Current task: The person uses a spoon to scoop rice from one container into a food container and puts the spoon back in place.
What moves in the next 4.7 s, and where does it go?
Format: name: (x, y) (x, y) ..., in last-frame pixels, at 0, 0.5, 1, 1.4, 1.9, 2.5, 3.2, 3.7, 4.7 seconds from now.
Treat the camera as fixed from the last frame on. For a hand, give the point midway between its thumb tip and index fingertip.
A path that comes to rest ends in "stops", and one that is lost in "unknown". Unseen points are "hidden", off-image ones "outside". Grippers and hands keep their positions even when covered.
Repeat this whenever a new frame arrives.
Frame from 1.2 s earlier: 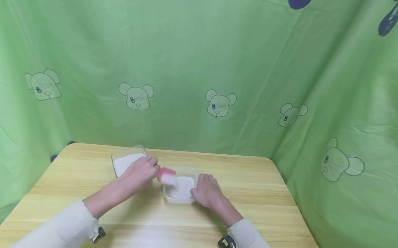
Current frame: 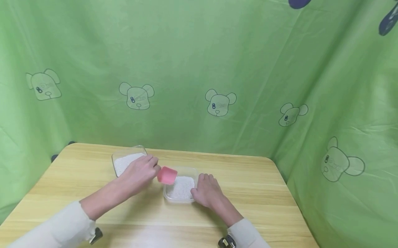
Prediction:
pink plastic scoop: (167, 176) (163, 170) (155, 165) (150, 159) (140, 157) (131, 159) (128, 162) (131, 164) (137, 167)
left hand: (164, 168) (158, 167) (153, 162) (147, 159) (137, 156) (129, 157) (126, 157) (132, 159) (142, 163)

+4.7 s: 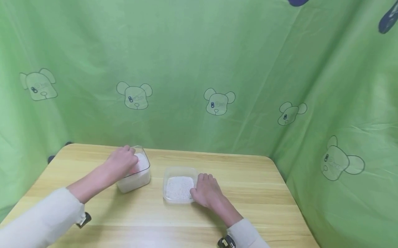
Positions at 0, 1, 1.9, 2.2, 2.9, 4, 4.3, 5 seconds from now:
left hand: (141, 163) (145, 166) (146, 166) (146, 170) (142, 170) (137, 171) (134, 169) (130, 166)

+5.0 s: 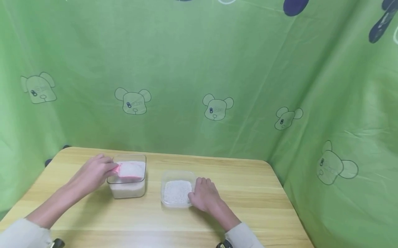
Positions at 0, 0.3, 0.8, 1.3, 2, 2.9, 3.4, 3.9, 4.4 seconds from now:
pink plastic scoop: (128, 172) (127, 170) (127, 168) (131, 165) (145, 165) (159, 169) (163, 171) (168, 172) (173, 176)
left hand: (128, 169) (126, 169) (126, 167) (129, 164) (145, 164) (160, 167) (164, 169) (168, 170) (171, 172)

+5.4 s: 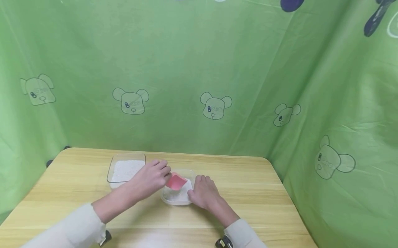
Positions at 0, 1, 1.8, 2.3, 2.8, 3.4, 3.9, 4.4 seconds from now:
pink plastic scoop: (175, 181) (167, 172) (148, 163) (139, 162) (129, 163) (119, 168) (120, 167) (125, 168)
left hand: (176, 173) (163, 166) (145, 164) (136, 164) (127, 163) (116, 166) (119, 167) (125, 166)

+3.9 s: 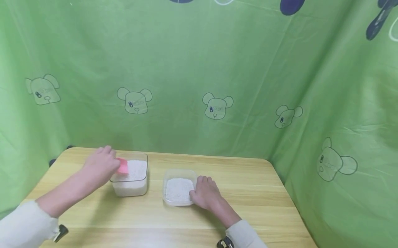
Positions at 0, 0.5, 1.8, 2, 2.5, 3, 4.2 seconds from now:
pink plastic scoop: (123, 166) (128, 167) (133, 173) (135, 173) (137, 174) (134, 174) (133, 172)
left hand: (122, 167) (128, 165) (144, 171) (146, 171) (146, 171) (144, 172) (134, 171)

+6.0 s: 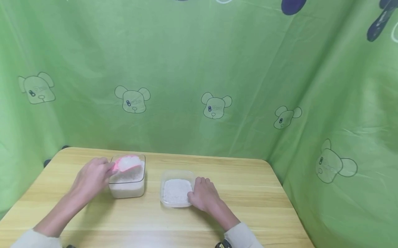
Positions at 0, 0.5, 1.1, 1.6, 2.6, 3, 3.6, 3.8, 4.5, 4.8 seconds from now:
pink plastic scoop: (127, 163) (129, 163) (137, 162) (148, 164) (158, 172) (160, 174) (162, 178) (162, 178) (164, 182) (169, 182)
left hand: (126, 171) (128, 168) (136, 169) (147, 169) (158, 174) (160, 177) (161, 179) (162, 179) (158, 178) (164, 177)

